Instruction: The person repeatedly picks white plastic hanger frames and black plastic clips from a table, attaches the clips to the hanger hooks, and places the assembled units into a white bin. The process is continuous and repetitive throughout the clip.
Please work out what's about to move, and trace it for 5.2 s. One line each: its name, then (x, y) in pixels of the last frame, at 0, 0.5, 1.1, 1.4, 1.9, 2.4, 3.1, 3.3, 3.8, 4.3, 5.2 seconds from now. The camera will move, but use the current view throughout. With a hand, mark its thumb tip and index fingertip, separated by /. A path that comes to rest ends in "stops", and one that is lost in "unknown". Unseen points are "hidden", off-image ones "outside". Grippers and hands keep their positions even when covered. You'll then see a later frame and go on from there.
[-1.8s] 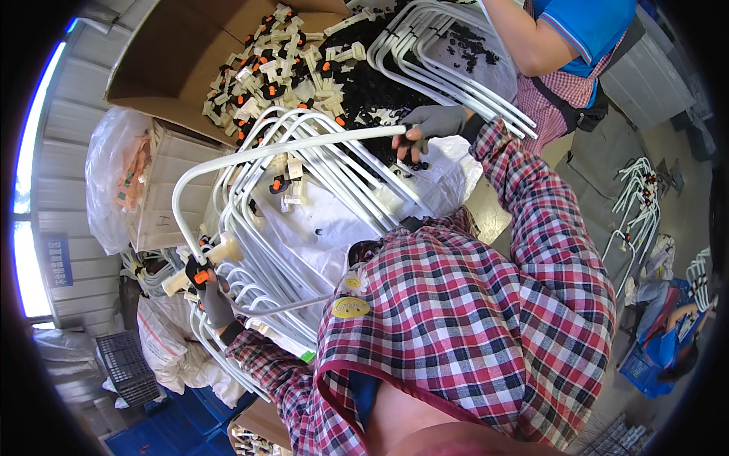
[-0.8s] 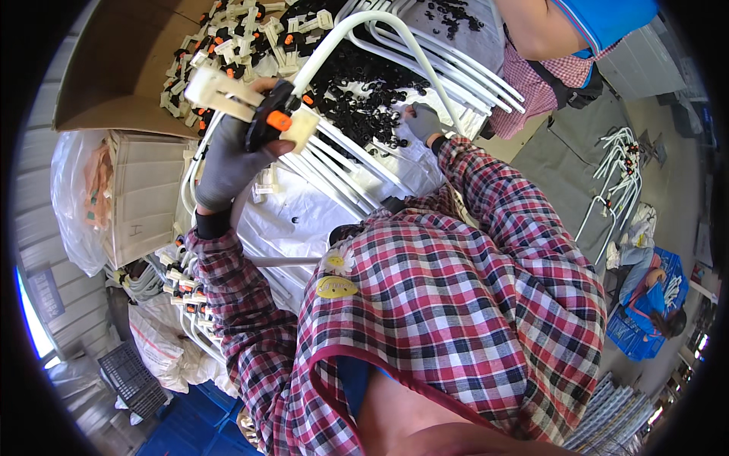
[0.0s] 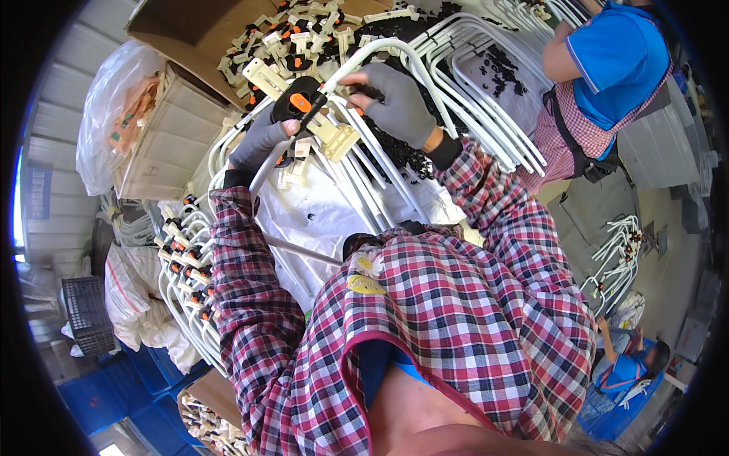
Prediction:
white U-shaped hanger frame with black-orange clamp: (301, 105) (303, 106) (307, 109) (309, 108) (309, 101) (323, 95) (211, 304) (211, 307) (215, 315) (238, 294) (208, 316)
small black plastic clip: (355, 91) (328, 91) (326, 100) (325, 101) hidden hidden hidden hidden hidden hidden hidden
left hand: (299, 123)/(314, 92) (298, 124)/(309, 97) (298, 121)/(309, 111) (301, 119)/(312, 109) (308, 123)/(316, 99) (303, 241)/(304, 218) (406, 380)/(404, 384) (433, 388)/(438, 389) (326, 422)/(325, 419) (231, 399)/(229, 397) (168, 270)/(181, 264)
right hand: (359, 104)/(352, 87) (337, 95)/(327, 78) (334, 105)/(323, 87) (338, 103)/(325, 88) (325, 98)/(332, 84) (449, 129)/(454, 142) (336, 279)/(339, 280) (330, 304)/(333, 304) (283, 342)/(278, 332) (219, 326)/(230, 311) (212, 324)/(217, 314)

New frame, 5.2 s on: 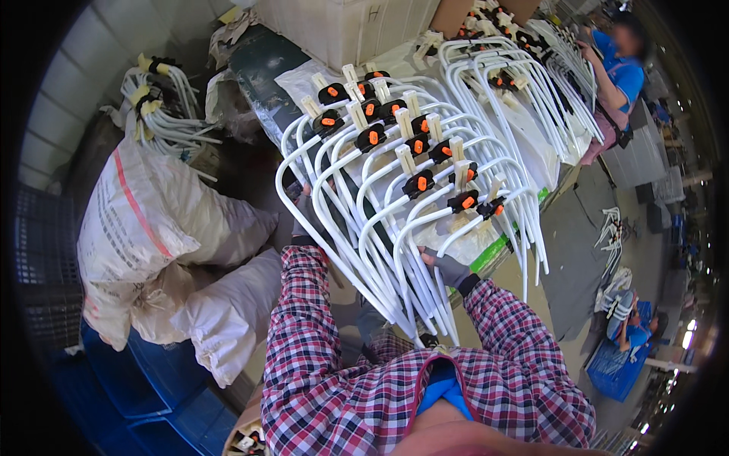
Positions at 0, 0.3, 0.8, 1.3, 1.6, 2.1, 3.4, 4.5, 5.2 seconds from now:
white U-shaped hanger frame with black-orange clamp: (492, 209) (500, 209) (561, 215) (524, 212) (559, 258) (561, 253) (504, 243) (456, 166) hidden
bunch of assembled white hanger frames with clamps: (399, 154) (411, 154) (483, 207) (491, 288) (509, 303) (559, 252) (497, 229) (227, 102) (227, 102)
left hand: (301, 185)/(324, 180) (330, 193)/(354, 186) (435, 239)/(443, 231) (445, 324)/(450, 290) (542, 351)/(520, 305) (539, 255)/(531, 246) (469, 261)/(473, 252) (355, 230)/(352, 232) (278, 313)/(276, 314)
right hand: (423, 257)/(407, 250) (429, 253)/(417, 257) (504, 272)/(488, 269) (490, 365)/(476, 332) (534, 378)/(507, 343) (554, 317)/(542, 284) (500, 293)/(490, 261) (438, 241)/(441, 244) (400, 212)/(399, 214)

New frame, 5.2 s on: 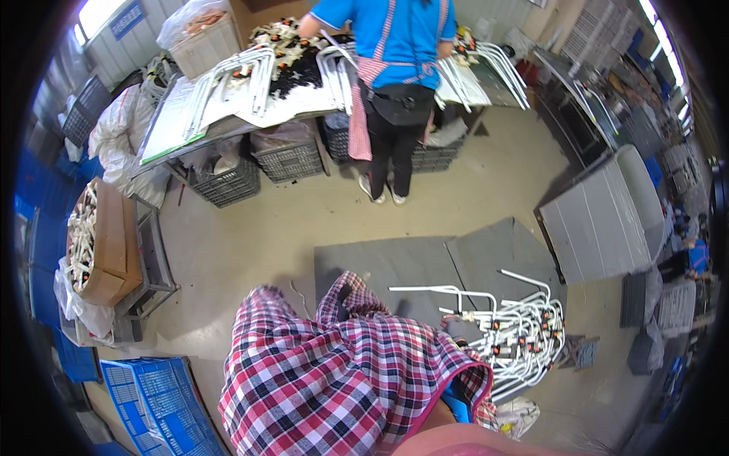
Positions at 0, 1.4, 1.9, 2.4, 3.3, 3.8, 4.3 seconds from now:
white U-shaped hanger frame: hidden (277, 73) (298, 54) (309, 43) (257, 77) (260, 73) (265, 78)
left hand: (300, 279)/(298, 276) (223, 187)/(219, 187) (248, 70)/(245, 56) (266, 51)/(267, 49) (225, 111)/(226, 116) (231, 108)/(230, 115) (239, 113)/(235, 110)
right hand: (445, 319)/(443, 319) (315, 120)/(324, 117) (326, 90)/(326, 100) (352, 74)/(348, 85) (357, 109)/(359, 109) (350, 110)/(354, 113) (339, 105)/(345, 107)

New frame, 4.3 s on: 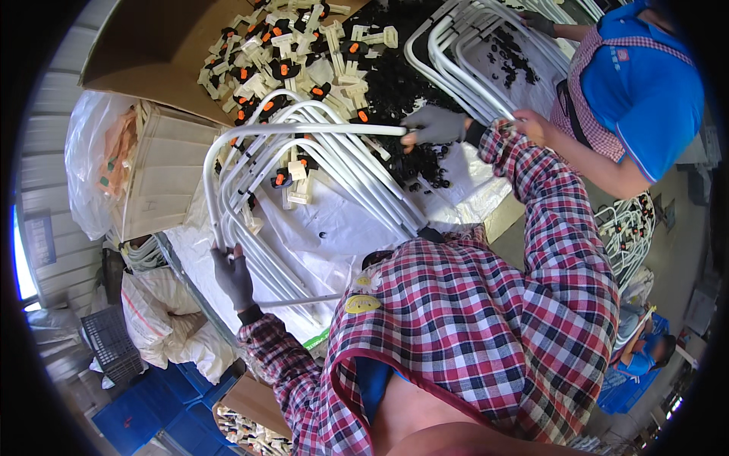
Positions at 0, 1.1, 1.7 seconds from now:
white U-shaped hanger frame: (216, 144) (220, 165) (204, 149)
black and cream clamp with orange knob: (355, 49) (404, 70) (401, 127)
left hand: (235, 243)/(223, 239) (228, 257)/(229, 253) (218, 246)/(211, 237)
right hand: (406, 140)/(408, 132) (416, 66)/(406, 68) (417, 127)/(402, 117)

